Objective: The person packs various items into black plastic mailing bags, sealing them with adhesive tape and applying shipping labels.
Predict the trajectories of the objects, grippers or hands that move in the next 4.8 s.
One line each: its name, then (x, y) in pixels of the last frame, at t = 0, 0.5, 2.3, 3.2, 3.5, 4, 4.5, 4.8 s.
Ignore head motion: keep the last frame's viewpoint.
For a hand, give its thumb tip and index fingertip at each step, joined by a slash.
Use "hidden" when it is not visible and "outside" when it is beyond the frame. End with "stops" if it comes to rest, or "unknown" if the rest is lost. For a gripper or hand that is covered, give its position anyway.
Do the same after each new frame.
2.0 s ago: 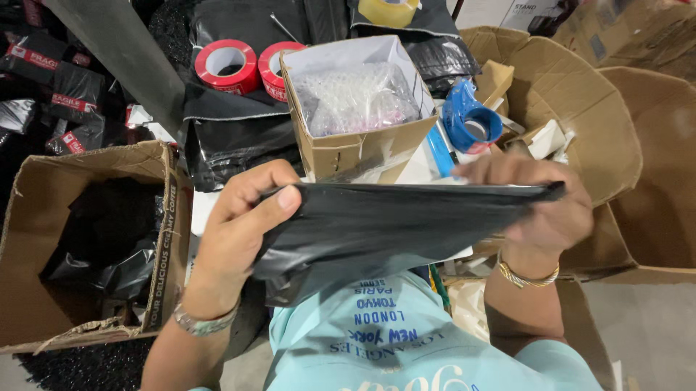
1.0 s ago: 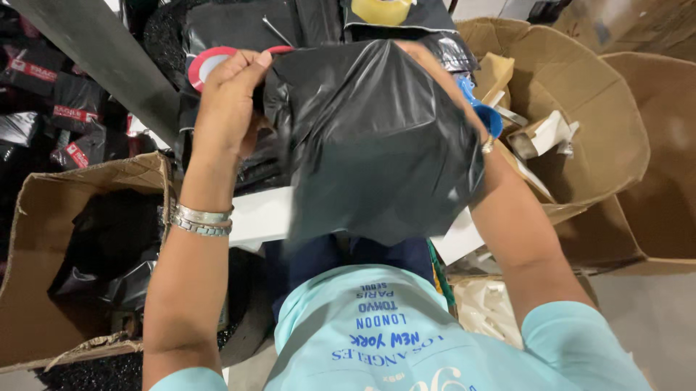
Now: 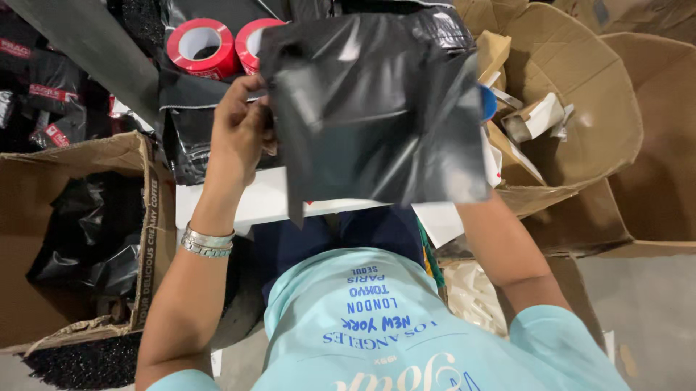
black plastic mailing bag: (375, 111) (365, 116) (335, 91) (331, 107) (329, 110) (339, 111) (341, 107) (340, 98)
left hand: (265, 98)/(272, 83) (278, 139)/(285, 116) (279, 169)/(270, 145) (291, 187)/(270, 155) (306, 211)/(257, 120) (329, 206)/(269, 129) (327, 202)/(264, 115) (297, 148)/(274, 104)

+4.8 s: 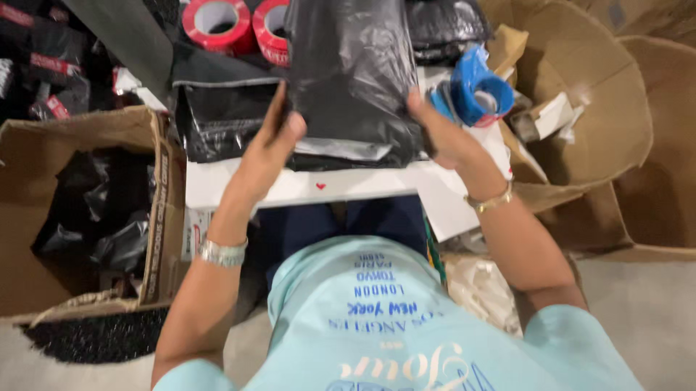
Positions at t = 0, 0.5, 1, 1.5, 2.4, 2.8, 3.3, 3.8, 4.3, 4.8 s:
black plastic mailing bag: (350, 85) (356, 105) (367, 132) (361, 143) (360, 151) (368, 154) (382, 152) (374, 130) (376, 110) (372, 99)
left hand: (307, 132)/(284, 87) (323, 177)/(301, 120) (304, 219)/(291, 169) (302, 225)/(289, 180) (298, 233)/(290, 203) (302, 234)/(301, 226) (304, 247)/(324, 227) (308, 241)/(319, 222) (298, 218)/(301, 211) (305, 146)/(300, 144)
right hand: (410, 112)/(397, 113) (413, 192)/(409, 127) (454, 189)/(446, 158) (458, 186)/(456, 171) (316, 255)/(318, 243) (426, 255)/(428, 248) (567, 248)/(569, 244) (479, 231)/(445, 200) (466, 186)/(458, 173) (437, 140)/(430, 134)

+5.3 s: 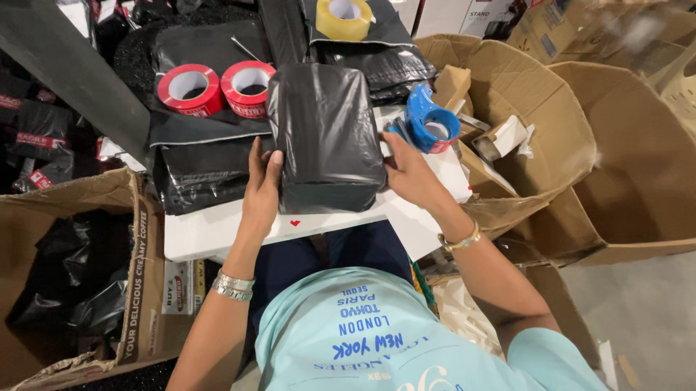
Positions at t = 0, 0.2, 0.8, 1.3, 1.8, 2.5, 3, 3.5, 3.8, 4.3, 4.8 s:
black plastic mailing bag: (326, 136) (328, 132) (319, 143) (282, 132) (282, 132) (282, 132) (298, 132) (276, 123) (262, 133) (313, 139) (287, 125)
blue tape dispenser: (432, 121) (432, 121) (424, 105) (454, 73) (423, 115) (405, 210) (388, 209) (370, 200) (377, 229) (387, 203) (333, 183)
strip of red fragile tape: hidden hidden hidden hidden hidden (287, 166) (301, 168) (271, 156) (264, 174) (279, 169) (234, 158)
left hand: (276, 157)/(259, 137) (296, 139)/(266, 101) (329, 148)/(287, 87) (312, 123)/(327, 111) (324, 111)/(355, 122) (240, 133)/(235, 144) (283, 175)/(262, 140) (291, 181)/(241, 129) (208, 153)/(210, 138) (222, 181)/(269, 183) (327, 219)/(272, 138)
right hand: (379, 166)/(375, 142) (373, 189)/(369, 142) (422, 121)/(439, 80) (479, 73)/(468, 57) (505, 105)/(462, 87) (442, 227)/(436, 208) (422, 222)/(416, 208) (409, 220)/(403, 204) (404, 238)/(401, 228) (432, 211)/(423, 203) (365, 189)/(361, 178)

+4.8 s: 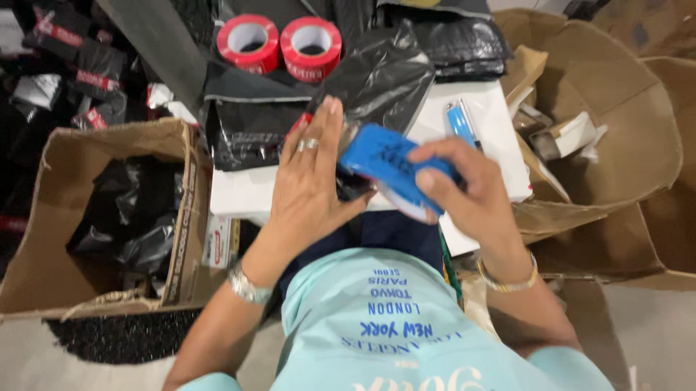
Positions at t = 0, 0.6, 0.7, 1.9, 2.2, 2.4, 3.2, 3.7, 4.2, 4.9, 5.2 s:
black plastic mailing bag: (368, 98) (371, 110) (379, 114) (364, 117) (359, 106) stops
blue tape dispenser: (394, 166) (440, 217) (423, 217) (511, 112) stops
white shipping label: (457, 235) hidden hidden (458, 206) (495, 126) (434, 132) (397, 96) (462, 118) (461, 128) (488, 148) (413, 131)
strip of red fragile tape: (299, 125) (340, 156) (340, 155) (325, 160) (328, 152) stops
left hand: (377, 202)/(338, 108) (360, 211)/(380, 179) (360, 212)/(379, 181) (291, 113)/(240, 71) (401, 209)/(402, 186) (438, 205)/(427, 142) (404, 157)/(391, 98) (415, 178)/(418, 144) (412, 178)/(417, 164) (412, 185)/(419, 174) (353, 148)/(366, 148)
right hand: (426, 178)/(422, 165) (455, 231)/(450, 219) (436, 229)/(432, 216) (480, 216)/(476, 216) (494, 180)/(508, 182) (429, 198)/(440, 193) (416, 194)/(425, 182) (427, 184)/(426, 185) (428, 184)/(426, 186) (431, 186)/(430, 184) (454, 159)/(454, 156)

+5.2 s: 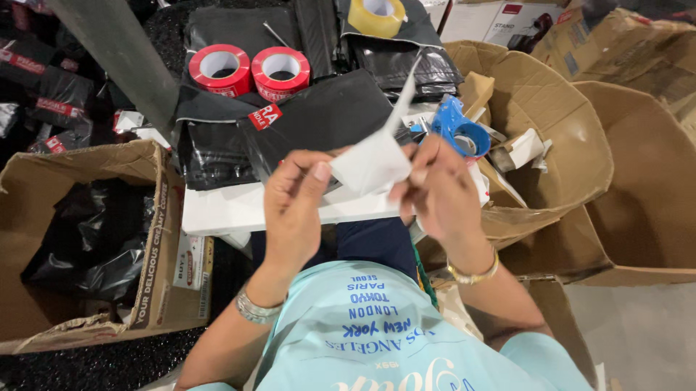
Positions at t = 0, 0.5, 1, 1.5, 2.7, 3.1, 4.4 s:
black plastic mailing bag: (321, 125) (339, 154) (326, 144) (328, 137) hidden hidden hidden
white shipping label: (377, 152) (323, 137) (328, 129) (325, 147) hidden hidden hidden
strip of red fragile tape: (264, 116) (306, 193) (300, 193) (270, 119) hidden hidden hidden
left hand: (327, 169)/(338, 169) (284, 175)/(292, 175) (318, 149)/(314, 114) (311, 187)/(266, 138) (428, 50)/(434, 34) (473, 87)/(485, 74) (471, 130)/(466, 59)
right hand: (416, 175)/(416, 172) (393, 71)/(391, 72) (376, 93)/(392, 54) (380, 139)/(389, 97) (415, 18)/(406, 10) (502, 132)/(497, 125) (510, 100)/(566, 71)

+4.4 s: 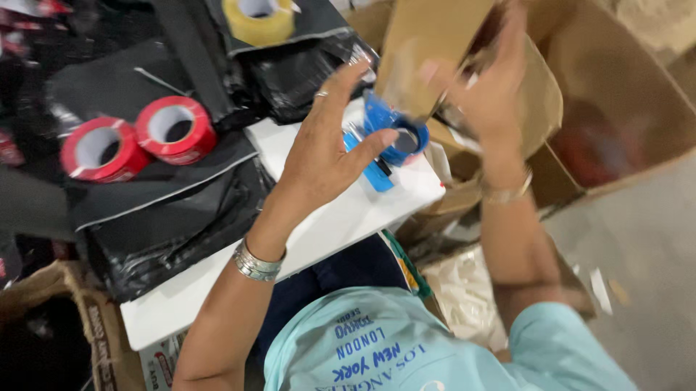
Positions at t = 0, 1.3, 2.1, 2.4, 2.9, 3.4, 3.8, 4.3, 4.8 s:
narrow cardboard box with bubble wrap: (433, 54) (256, 109) (267, 140) (263, 152) stops
white shipping label: hidden (276, 167) (409, 229) (431, 210) (490, 176) (391, 233) (396, 216) (409, 204) (399, 215)
left hand: (390, 138)/(355, 67) (259, 121)/(223, 67) (261, 142)/(228, 91) (258, 173)/(195, 117) (339, 254)/(344, 242) (366, 257)/(366, 241) (382, 228)/(372, 216) (390, 209)/(388, 192) (394, 256)/(384, 224)
right hand: (426, 76)/(474, 26) (303, 157)/(310, 139) (419, 214)/(418, 205) (432, 193)/(434, 171) (469, 197)/(465, 197) (406, 227)/(404, 223) (409, 210)/(410, 209) (408, 204)/(407, 201) (414, 214)/(416, 214)

